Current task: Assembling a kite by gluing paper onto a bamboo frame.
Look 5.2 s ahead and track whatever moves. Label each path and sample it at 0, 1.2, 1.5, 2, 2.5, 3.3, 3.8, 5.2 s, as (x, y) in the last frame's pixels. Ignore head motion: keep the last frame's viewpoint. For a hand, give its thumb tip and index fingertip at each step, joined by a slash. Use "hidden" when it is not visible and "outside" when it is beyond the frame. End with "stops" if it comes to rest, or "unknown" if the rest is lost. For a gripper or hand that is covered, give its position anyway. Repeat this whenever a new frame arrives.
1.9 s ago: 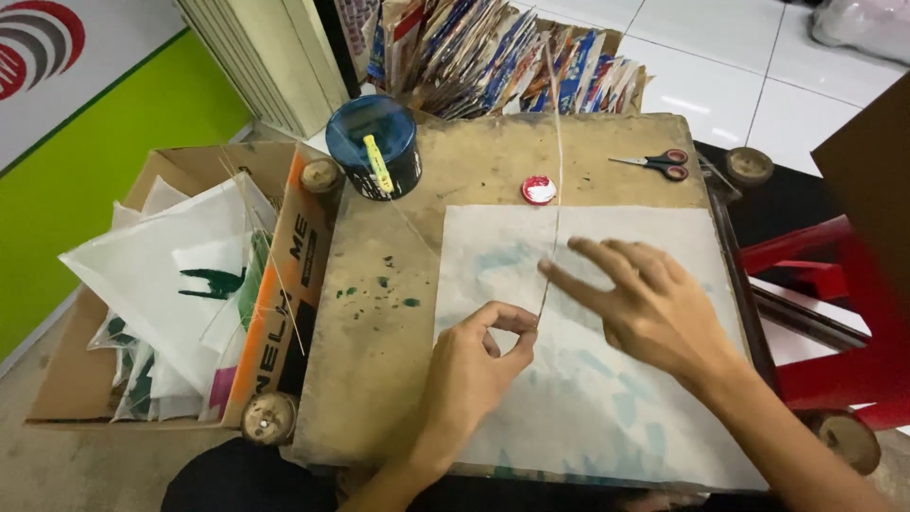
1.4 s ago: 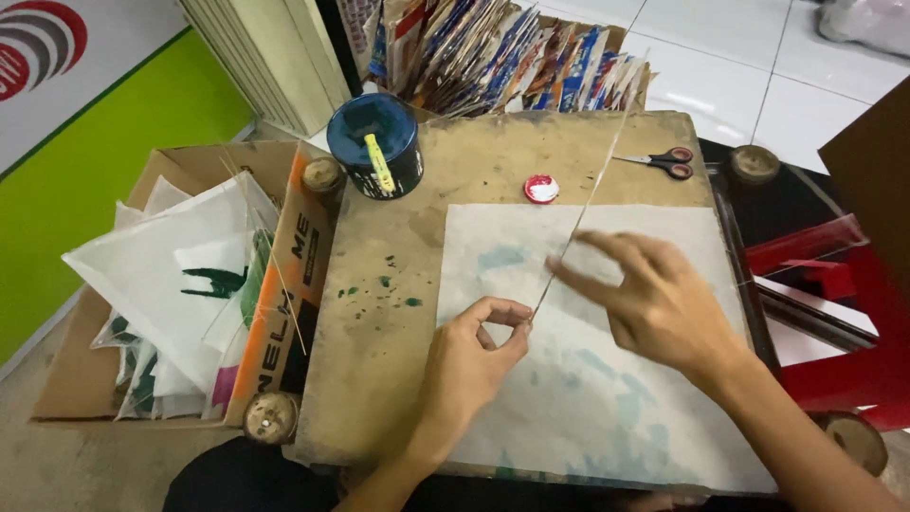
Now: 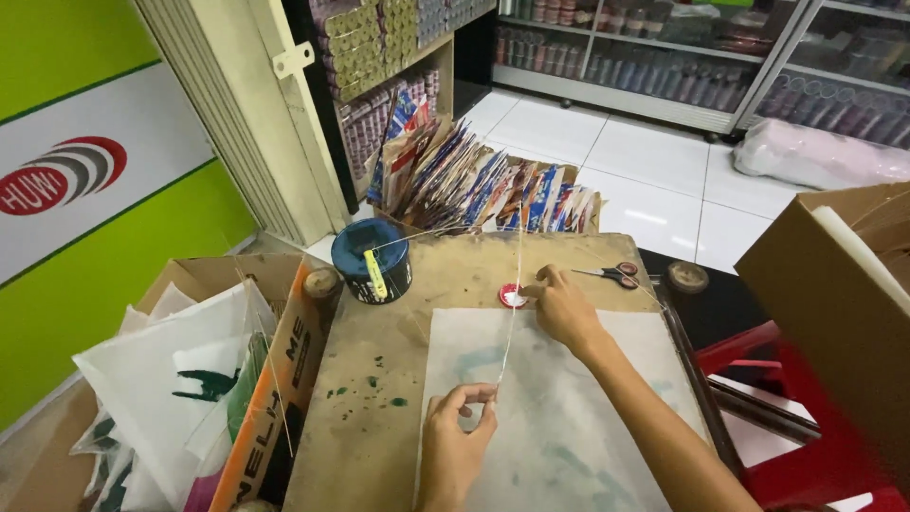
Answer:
bamboo kite frame with string outline: (519, 267) (538, 283) (545, 291) (550, 307) (547, 307) (549, 307) (545, 303) (549, 298)
left hand: (489, 411)/(496, 389) (494, 403)/(494, 383) (496, 403)/(493, 381) (501, 421)/(486, 373) (494, 424)/(481, 372) (504, 418)/(479, 370) (495, 422)/(463, 369) (494, 427)/(457, 377)
right hand: (538, 300)/(519, 293) (556, 382)/(528, 383) (571, 396)/(542, 392) (566, 414)/(524, 401) (563, 420)/(518, 408) (555, 413)/(520, 395) (548, 420)/(510, 400) (561, 399)/(513, 392)

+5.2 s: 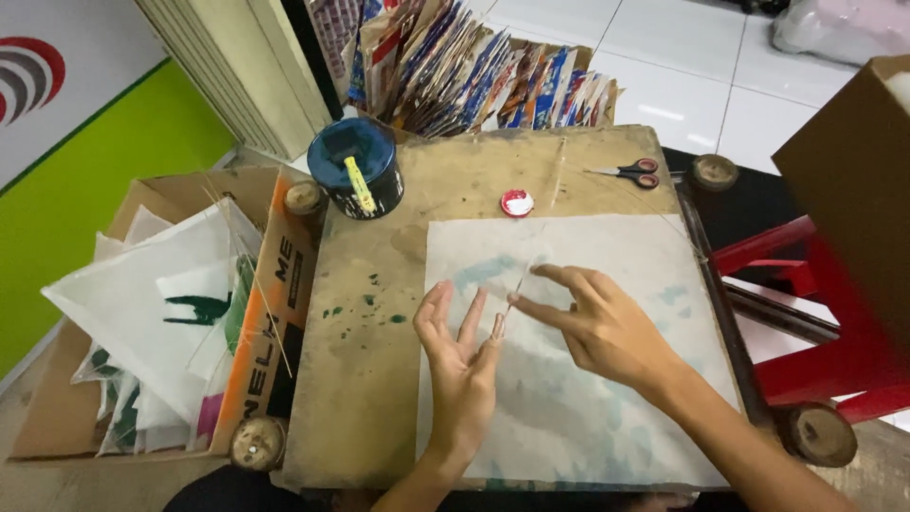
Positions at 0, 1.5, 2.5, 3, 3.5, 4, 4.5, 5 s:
right hand: (565, 306)/(513, 301) (560, 327)/(514, 304) (571, 299)/(519, 280) (595, 211)/(556, 191) (569, 299)/(516, 276) (552, 335)/(501, 320) (556, 333)/(505, 318) (556, 336)/(508, 323)

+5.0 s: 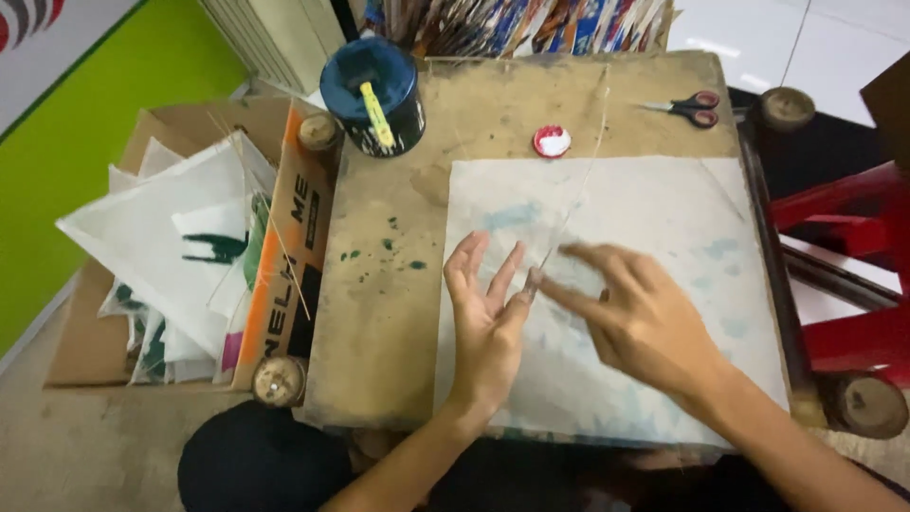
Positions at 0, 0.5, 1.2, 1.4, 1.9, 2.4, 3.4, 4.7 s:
bamboo kite frame with string outline: (599, 139) (601, 141) (607, 140) (607, 145) (626, 162) (634, 98) (538, 73) (428, 198)
left hand: (524, 287)/(485, 237) (523, 289)/(487, 237) (533, 284)/(489, 235) (537, 290)/(499, 240) (565, 327)/(522, 278) (502, 223)/(500, 190) outside (398, 128)/(408, 139)
right hand: (589, 295)/(539, 278) (587, 295)/(538, 282) (598, 290)/(544, 278) (634, 247)/(602, 207) (610, 213)/(634, 187) (597, 232)/(628, 186) (614, 289)/(643, 210) (585, 160)/(576, 148)

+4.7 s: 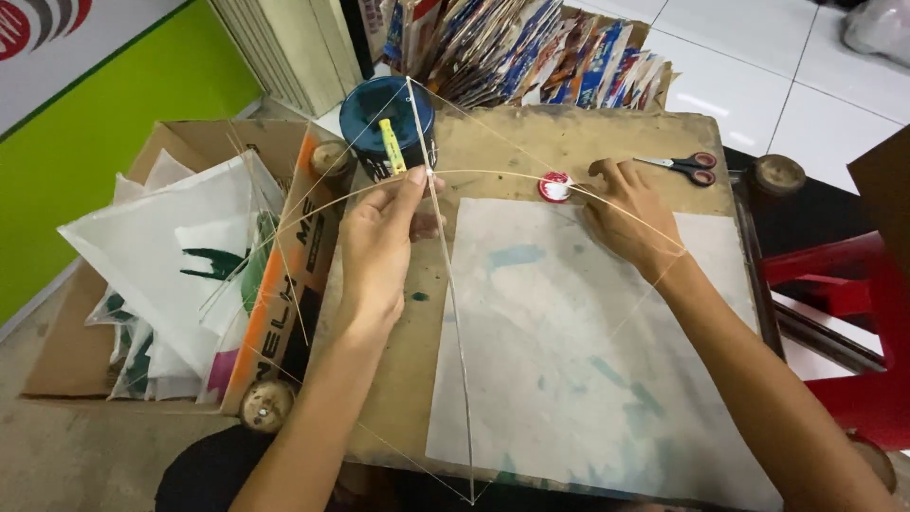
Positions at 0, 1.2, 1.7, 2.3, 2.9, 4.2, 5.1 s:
bamboo kite frame with string outline: (444, 239) (453, 239) (516, 262) (568, 299) (599, 279) (650, 145) (712, 128)
left hand: (421, 171)/(427, 180) (433, 178)/(441, 187) (502, 207)/(518, 209) (563, 257)/(570, 256) (607, 233)/(604, 218) (656, 146)/(645, 144) unknown
right hand: (591, 207)/(582, 195) (584, 200)/(568, 192) (632, 237)/(596, 215) (668, 188)/(605, 167) (752, 198)/(739, 146) (684, 120)/(711, 101) (799, 53)/(826, 50)

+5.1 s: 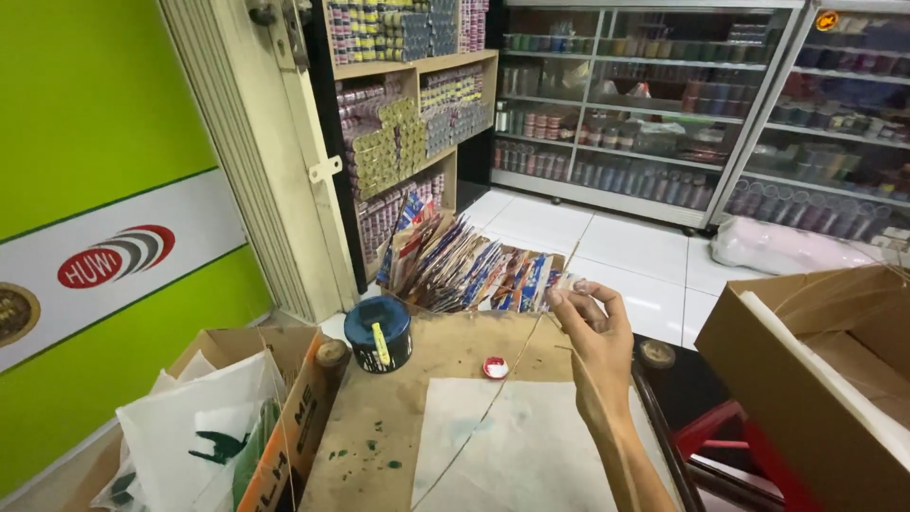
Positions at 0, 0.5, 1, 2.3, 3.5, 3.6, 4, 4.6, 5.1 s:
bamboo kite frame with string outline: (537, 324) (533, 363) (536, 393) (565, 439) (586, 445) (586, 445) (589, 446) stops
right hand: (556, 293)/(576, 290) (557, 330)/(579, 321) (557, 362)/(572, 353) (642, 407)/(647, 393) (655, 399)/(659, 390) stops

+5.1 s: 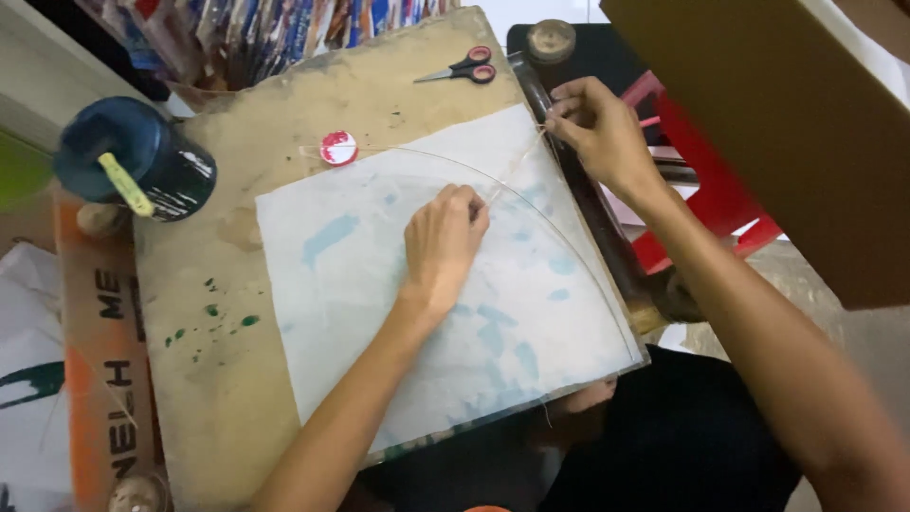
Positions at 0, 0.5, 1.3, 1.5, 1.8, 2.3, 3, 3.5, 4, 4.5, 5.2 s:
bamboo kite frame with string outline: (481, 210) (483, 207) (482, 204) (479, 209) (480, 206) (471, 202) (466, 201) (468, 205) stops
left hand: (476, 209)/(475, 215) (481, 208)/(476, 213) (483, 209)/(479, 206) (481, 210)/(478, 209) (479, 210)/(474, 212) (471, 203)/(467, 206) stops
right hand: (549, 121)/(554, 102) (538, 158)/(539, 155) (516, 177)/(514, 170) (518, 182)/(512, 174) (522, 176)/(515, 170) (604, 281)/(604, 271) (587, 269)/(592, 263) (590, 271)/(603, 258) (588, 269)/(604, 252) (589, 257)/(605, 242) (620, 289)/(636, 261)

